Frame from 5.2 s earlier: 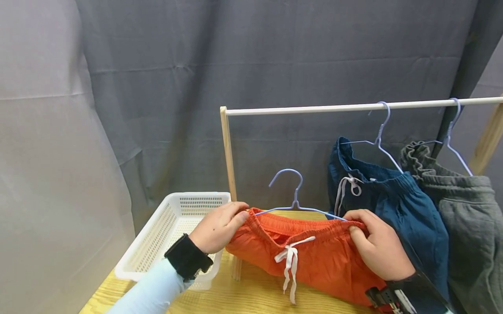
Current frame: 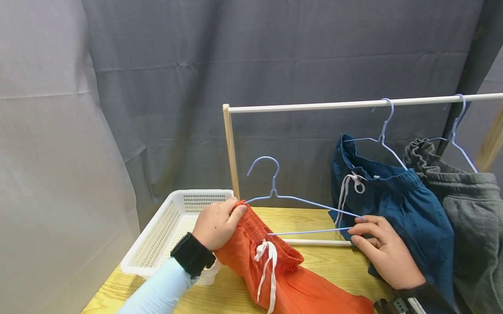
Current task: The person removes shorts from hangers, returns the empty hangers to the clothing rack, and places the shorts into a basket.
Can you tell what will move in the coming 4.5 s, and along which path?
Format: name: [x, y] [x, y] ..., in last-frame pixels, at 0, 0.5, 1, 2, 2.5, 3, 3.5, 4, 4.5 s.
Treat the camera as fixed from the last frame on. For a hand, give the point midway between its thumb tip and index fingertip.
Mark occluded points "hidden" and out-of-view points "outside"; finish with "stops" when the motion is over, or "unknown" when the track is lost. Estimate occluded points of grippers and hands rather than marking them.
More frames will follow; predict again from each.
light purple wire hanger: [275, 198] [275, 198] [279, 206] [292, 199] [300, 195] [305, 191] [310, 185] [312, 183] [322, 161]
left hand: [249, 211] [249, 211] [251, 215] [248, 213] [242, 214] [238, 211] [241, 219] [246, 224] [245, 220]
right hand: [354, 231] [360, 221] [351, 229] [368, 225] [378, 222] [384, 221] [386, 220] [386, 219] [393, 207]

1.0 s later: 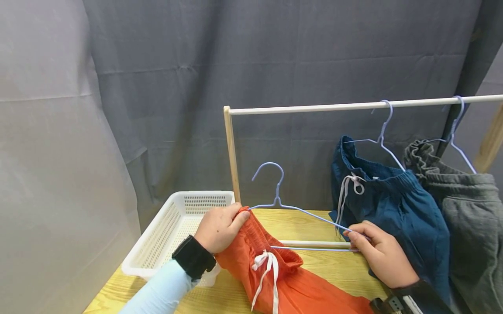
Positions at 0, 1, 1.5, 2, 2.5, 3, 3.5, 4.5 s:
light purple wire hanger: [279, 207] [292, 200] [300, 196] [305, 192] [310, 186] [312, 184] [322, 163] [323, 143]
left hand: [252, 216] [249, 214] [243, 215] [238, 212] [242, 220] [247, 225] [245, 221] [241, 221]
right hand: [351, 229] [368, 226] [378, 223] [384, 222] [386, 221] [386, 220] [392, 208] [387, 187]

